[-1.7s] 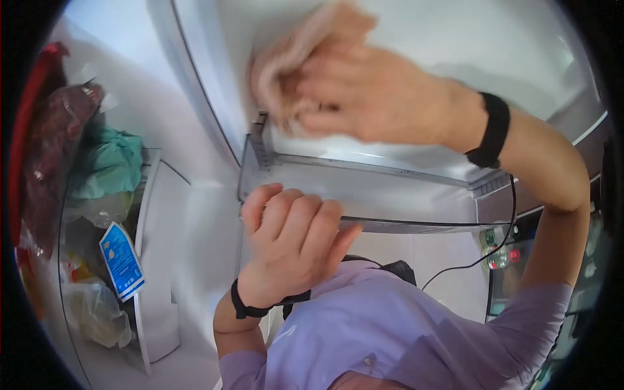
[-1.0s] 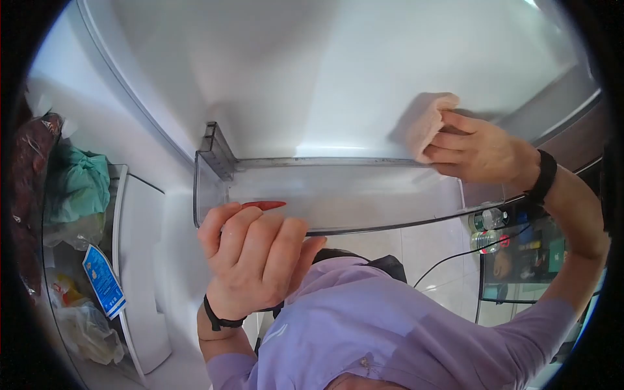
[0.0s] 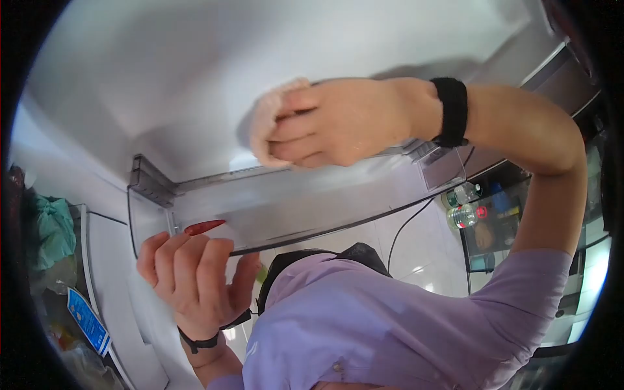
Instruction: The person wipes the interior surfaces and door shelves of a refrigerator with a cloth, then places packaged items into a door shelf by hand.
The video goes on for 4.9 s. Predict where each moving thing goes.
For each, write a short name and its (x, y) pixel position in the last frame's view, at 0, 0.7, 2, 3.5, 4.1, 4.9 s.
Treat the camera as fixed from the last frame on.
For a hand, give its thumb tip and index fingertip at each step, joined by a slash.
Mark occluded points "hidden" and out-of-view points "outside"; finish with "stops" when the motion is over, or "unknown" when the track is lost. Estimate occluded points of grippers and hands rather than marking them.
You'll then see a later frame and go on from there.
beige cleaning cloth: (270, 122) (399, 112) (452, 195) (483, 22) (447, 88) (418, 153)
white refrigerator door with clear shelves: (283, 54) (283, 60) (287, 22) (326, 12) (344, 27) (323, 56)
left hand: (246, 249)/(223, 246) (247, 237)/(228, 232) (259, 205)/(251, 185) (472, 33)/(490, 5) (431, 92)/(457, 64) (415, 162)/(407, 148)
right hand: (316, 155)/(306, 146) (411, 138)/(408, 132) (467, 206)/(448, 192) (402, 171)/(425, 132) (418, 180)/(431, 143) (431, 131)/(420, 111)

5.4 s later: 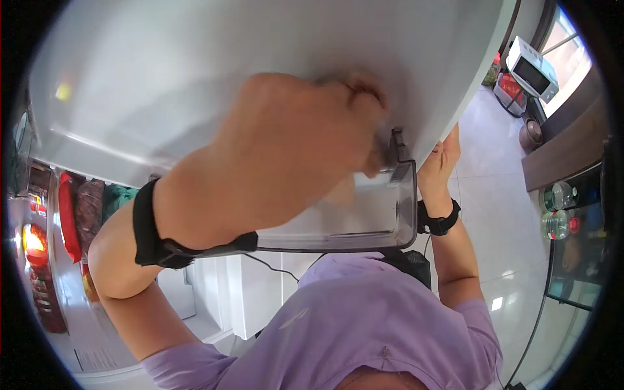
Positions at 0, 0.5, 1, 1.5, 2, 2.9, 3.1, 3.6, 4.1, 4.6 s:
beige cleaning cloth: (363, 127) (328, 177) (330, 169) (387, 207) (336, 227) (383, 181) (329, 194) (369, 189) (355, 221) (253, 214)
white refrigerator door with clear shelves: (263, 49) (271, 69) (276, 71) (282, 74) (277, 76) (262, 59) (260, 63) (267, 61) (277, 77) (264, 65)
left hand: (345, 140)/(350, 126) (300, 189)/(305, 175) (303, 187)/(307, 172) (365, 225)/(382, 212) (319, 227)/(329, 226) (348, 214)/(366, 217) (282, 216)/(292, 217) (365, 184)/(355, 184) (327, 228)/(320, 227) (232, 226)/(236, 222)
right hand: (432, 131)/(436, 94) (427, 134)/(439, 97) (423, 132)/(434, 102) (417, 135)/(431, 103) (416, 139)/(427, 101) (417, 117)/(432, 82) (420, 121)/(431, 84) (416, 124)/(421, 89) (413, 135)/(430, 92) (407, 120)/(433, 83)

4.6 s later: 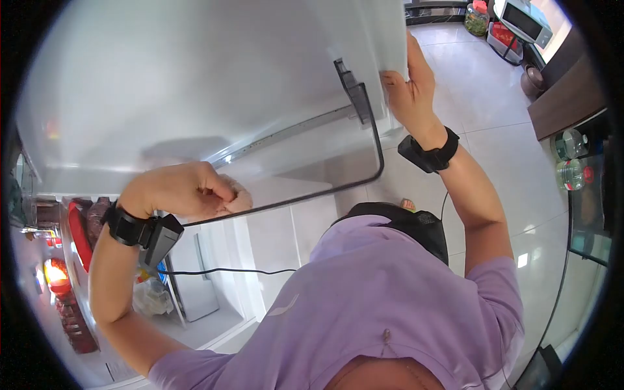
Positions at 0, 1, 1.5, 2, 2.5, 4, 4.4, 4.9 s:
beige cleaning cloth: (235, 197) (266, 168) (224, 193) (338, 137) (226, 190) (332, 115) (269, 148) (219, 174)
white refrigerator door with clear shelves: (210, 54) (194, 77) (196, 73) (203, 62) (199, 72) (191, 43) (192, 47) (240, 43)
left hand: (216, 212)/(220, 208) (239, 182)/(232, 200) (206, 218)/(210, 205) (289, 175)/(323, 145) (210, 197)/(225, 170) (290, 148)/(315, 114) (235, 170)/(256, 151) (116, 245)/(112, 229)
right hand: (373, 70)/(391, 24) (373, 48)/(378, 15) (378, 49)/(379, 16) (400, 79)/(399, 52) (393, 84)/(394, 51) (386, 82)/(394, 34) (385, 79)/(392, 32) (406, 66)/(405, 55)

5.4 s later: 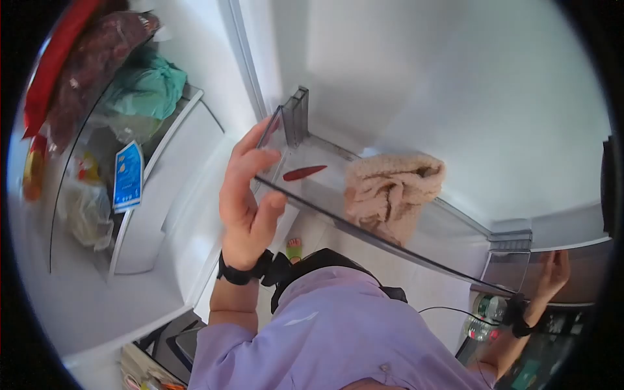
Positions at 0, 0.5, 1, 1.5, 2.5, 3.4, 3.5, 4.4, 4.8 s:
beige cleaning cloth: (390, 193) (390, 193) (390, 193) (390, 193) (348, 168) (341, 177) (329, 180) (420, 193) (370, 152)
red chili pepper: (303, 173) (303, 173) (303, 173) (461, 188) hidden hidden hidden hidden hidden
white refrigerator door with clear shelves: (439, 83) (394, 64) (407, 77) (396, 90) (389, 78) (408, 71) (411, 70) (407, 80) (410, 66)
left hand: (285, 194)/(277, 155) (297, 210)/(286, 174) (300, 199)/(290, 174) (294, 196)/(284, 167) (286, 201)/(279, 107) (300, 196)/(290, 186) (299, 198)/(293, 187) (301, 195)/(301, 182) (312, 193)/(312, 139)
right hand: (554, 249)/(551, 248) (483, 262)/(492, 244) (346, 170)/(350, 162) (484, 193)/(490, 185) (361, 191)/(353, 132) (362, 167)/(341, 141) (354, 172)/(334, 145) (470, 178)/(461, 163) (371, 148)/(348, 128)

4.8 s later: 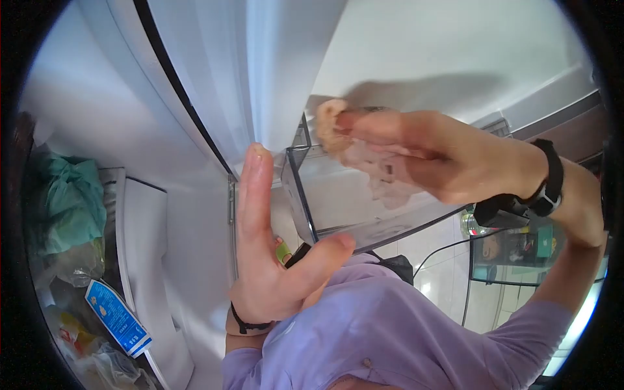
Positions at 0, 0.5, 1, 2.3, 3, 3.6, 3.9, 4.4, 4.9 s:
beige cleaning cloth: (366, 156) (394, 188) (392, 174) (381, 195) (332, 141) (459, 170) (463, 146) (419, 158) (334, 181)
white refrigerator door with clear shelves: (409, 49) (410, 44) (420, 15) (425, 36) (440, 20) (422, 51) (396, 51) (401, 20) (388, 13)
left hand: (338, 241)/(327, 194) (333, 251)/(331, 247) (326, 260)/(321, 253) (332, 253)/(329, 246) (330, 256)/(331, 244) (347, 252)/(261, 190) (348, 246)/(276, 189) (328, 229)/(289, 189) (341, 212)/(298, 180)
right hand: (388, 165)/(349, 150) (418, 206)/(391, 201) (432, 118)/(380, 75) (405, 175)/(374, 160) (361, 152)/(343, 131) (503, 173)/(485, 149) (479, 175)/(466, 153) (390, 167)/(382, 161) (368, 225)/(334, 165)

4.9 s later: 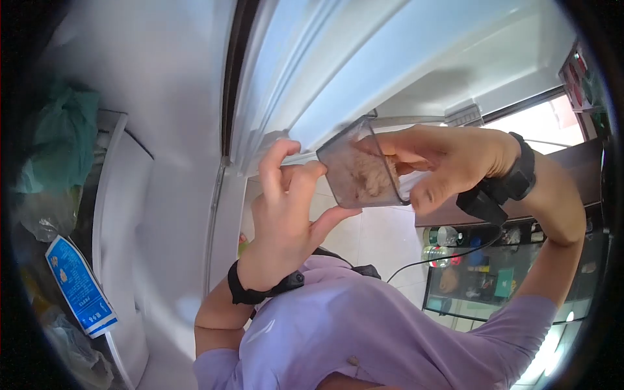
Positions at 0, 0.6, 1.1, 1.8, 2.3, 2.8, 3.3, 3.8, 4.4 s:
beige cleaning cloth: (369, 174) (422, 175) (497, 185) (420, 171) (448, 241) (495, 177) (421, 182) (454, 132) (359, 206)
white refrigerator door with clear shelves: (429, 49) (468, 49) (453, 48) (422, 60) (446, 53) (459, 56) (466, 39) (422, 13) (415, 41)
left hand: (350, 209)/(323, 169) (379, 207)/(359, 166) (362, 204)/(339, 167) (353, 203)/(335, 173) (356, 214)/(326, 174) (442, 204)/(427, 197) (462, 217)/(419, 189) (428, 181)/(421, 187) (336, 238)/(330, 224)
right hand: (398, 215)/(355, 164) (432, 232)/(424, 197) (519, 206)/(494, 167) (433, 171)/(462, 180) (461, 249)/(456, 246) (483, 182)/(496, 171) (405, 185)/(431, 166) (470, 130)/(461, 116) (364, 215)/(354, 194)

